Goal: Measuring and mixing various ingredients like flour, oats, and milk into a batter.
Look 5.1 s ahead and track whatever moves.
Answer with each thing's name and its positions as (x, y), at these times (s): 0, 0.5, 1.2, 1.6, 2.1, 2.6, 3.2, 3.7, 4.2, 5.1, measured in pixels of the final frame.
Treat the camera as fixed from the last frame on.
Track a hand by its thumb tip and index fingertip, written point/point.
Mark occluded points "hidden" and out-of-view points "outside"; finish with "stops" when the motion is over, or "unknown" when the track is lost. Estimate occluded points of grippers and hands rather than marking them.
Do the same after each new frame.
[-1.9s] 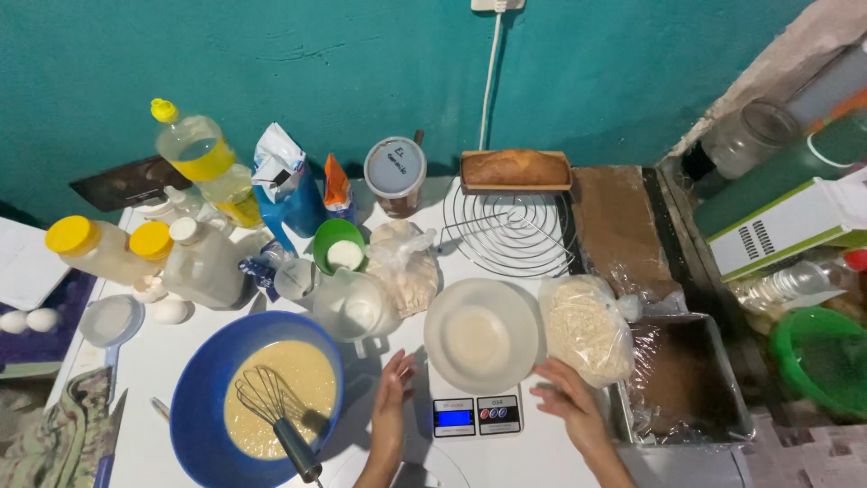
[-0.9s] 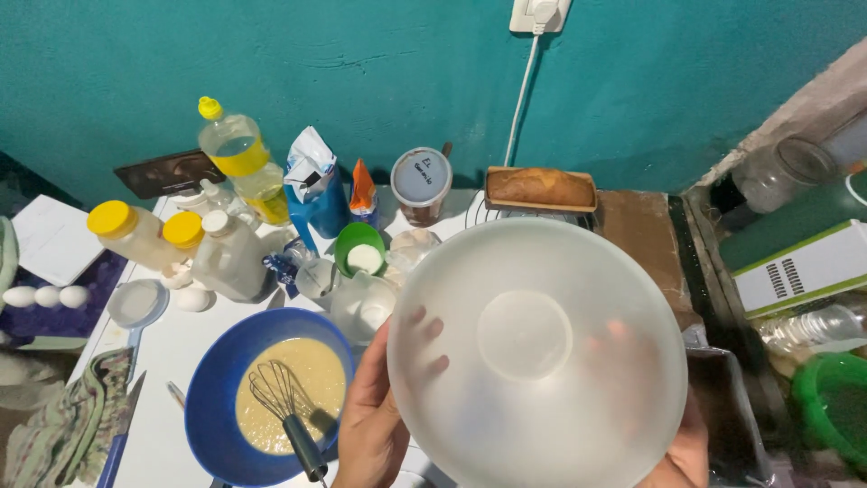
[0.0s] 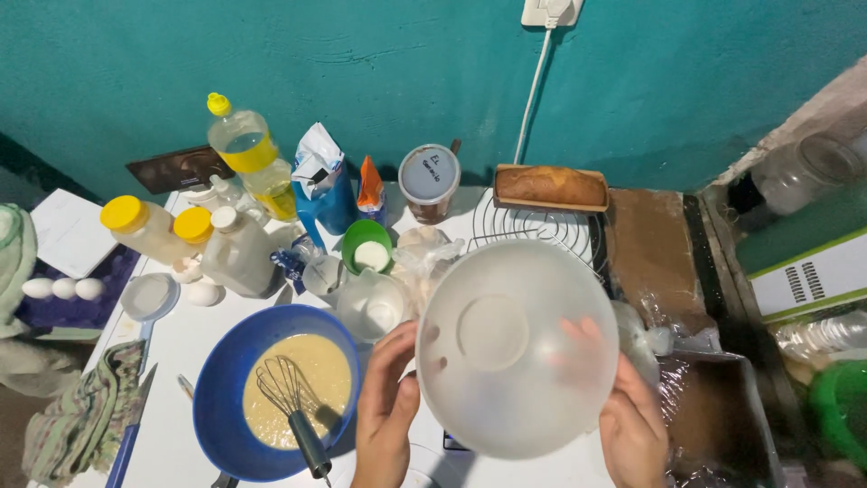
translucent white plastic bowl: (516, 348) (491, 353) stops
clear plastic bag of flour: (423, 260) (423, 260) (423, 260) (423, 260) (423, 260) (413, 265) (392, 227) outside outside outside
left hand: (411, 379)/(416, 335) (429, 360)/(437, 348) (389, 435)/(394, 430) (392, 437)/(400, 437) (396, 423)/(408, 451) (399, 454)/(405, 441) (402, 457)/(410, 450) outside/(427, 470) outside outside
right hand: (598, 390)/(588, 325) (542, 375)/(535, 352) (539, 473)/(531, 449) (526, 463)/(512, 424) (543, 414)/(529, 402) (413, 250)/(427, 236) (421, 204)/(422, 193) outside/(453, 462) outside outside

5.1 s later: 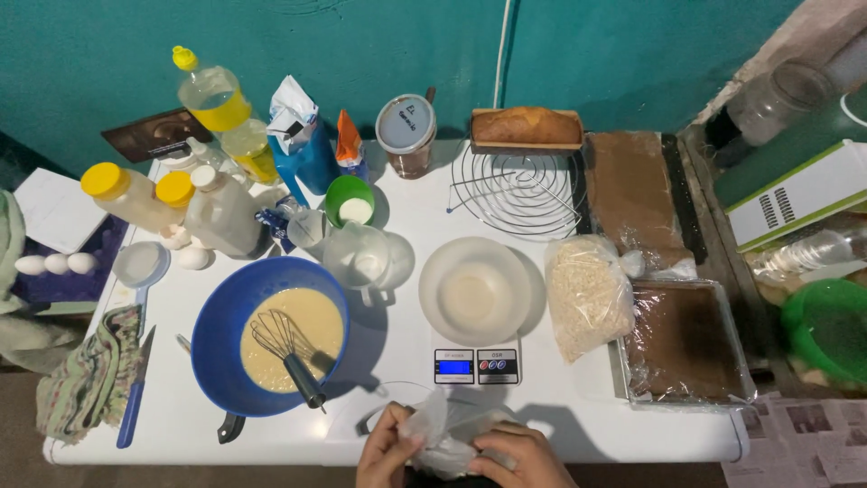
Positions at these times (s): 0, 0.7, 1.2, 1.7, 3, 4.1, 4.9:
clear plastic bag of flour: (450, 435) (465, 429) (456, 432) (454, 438) (577, 342) (583, 327) (569, 320)
left hand: (416, 437)/(406, 432) (452, 471)/(446, 459) (402, 386)/(414, 386) (418, 405)/(435, 392) (556, 376)/(583, 354) (570, 345)/(596, 321) (559, 324)/(567, 295)

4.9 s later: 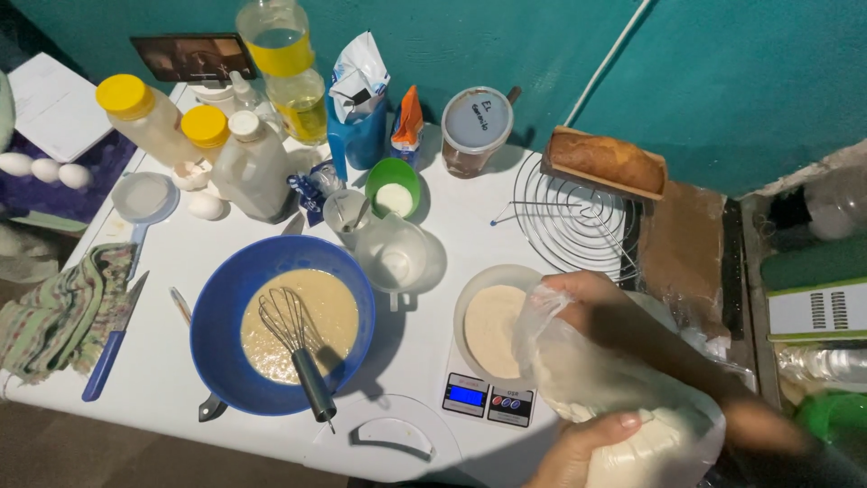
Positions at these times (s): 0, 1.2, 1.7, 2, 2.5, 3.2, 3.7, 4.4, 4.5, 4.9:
left hand: (631, 418)/(628, 374) (651, 435)/(649, 388) (658, 451)/(646, 395) (661, 451)/(645, 398) (667, 469)/(661, 389) (659, 463)/(655, 406) (653, 463)/(650, 414) (656, 452)/(646, 412) (655, 457)/(643, 404) (661, 462)/(647, 408)
right hand: (562, 332)/(544, 309) (548, 318)/(532, 323) (573, 333)/(557, 323) (553, 330)/(540, 326) (551, 327)/(542, 327) (558, 328)/(549, 324) (555, 329)/(541, 323) (563, 328)/(548, 312) stops

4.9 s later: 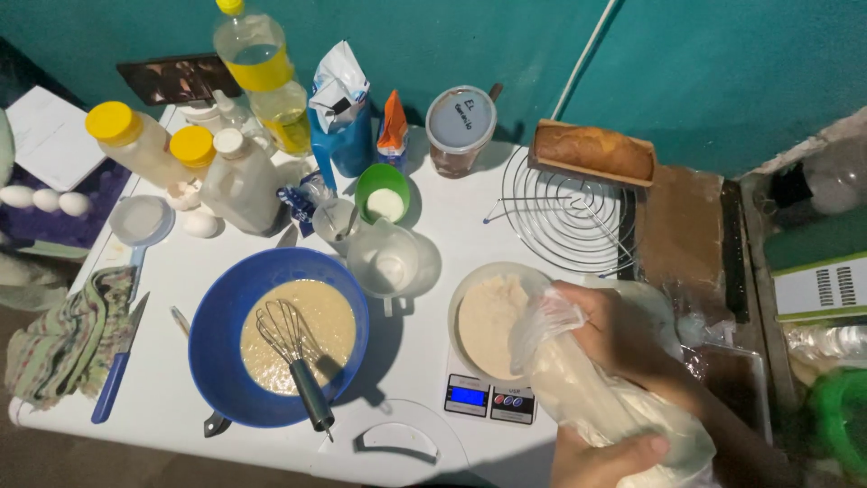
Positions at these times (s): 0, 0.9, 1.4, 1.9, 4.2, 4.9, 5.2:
left hand: (656, 447)/(642, 394) (658, 449)/(635, 384) (653, 436)/(640, 382) (664, 474)/(664, 411) (667, 472)/(631, 328) (662, 468)/(656, 425) (666, 466)/(658, 424)
right hand: (557, 318)/(542, 306) (564, 325)/(546, 304) (559, 323)/(546, 303) (561, 330)/(550, 303) (567, 337)/(553, 314) (577, 333)/(562, 308) (582, 334)/(569, 302)

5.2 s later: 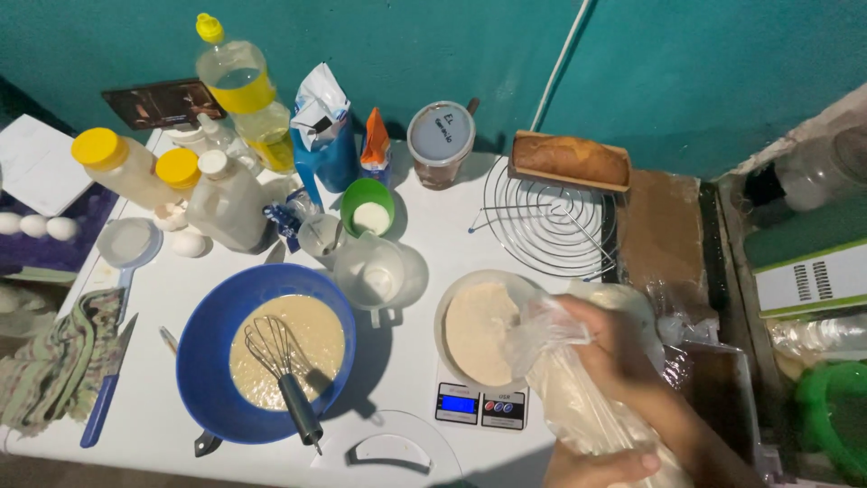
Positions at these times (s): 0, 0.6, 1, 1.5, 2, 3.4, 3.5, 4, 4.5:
clear plastic bag of flour: (588, 401) (593, 401) (597, 407) (569, 441) (530, 468) outside outside (499, 487) (496, 479)
left hand: (647, 462)/(639, 422) (647, 471)/(621, 382) outside/(628, 424) outside/(551, 437) outside/(509, 412) unknown
right hand: (564, 339)/(549, 308) (583, 337)/(560, 308) (601, 397)/(574, 353) unknown

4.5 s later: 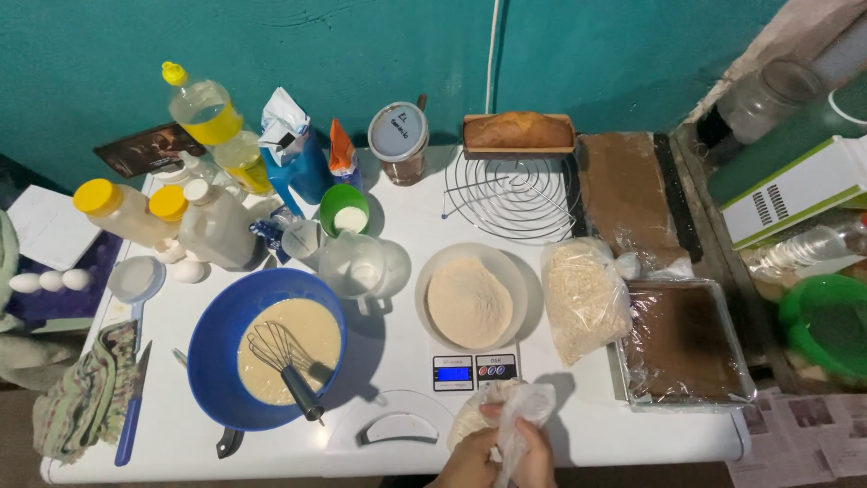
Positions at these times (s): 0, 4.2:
clear plastic bag of flour: (496, 423) (380, 197)
left hand: (496, 464)/(516, 430) (358, 175)/(373, 179)

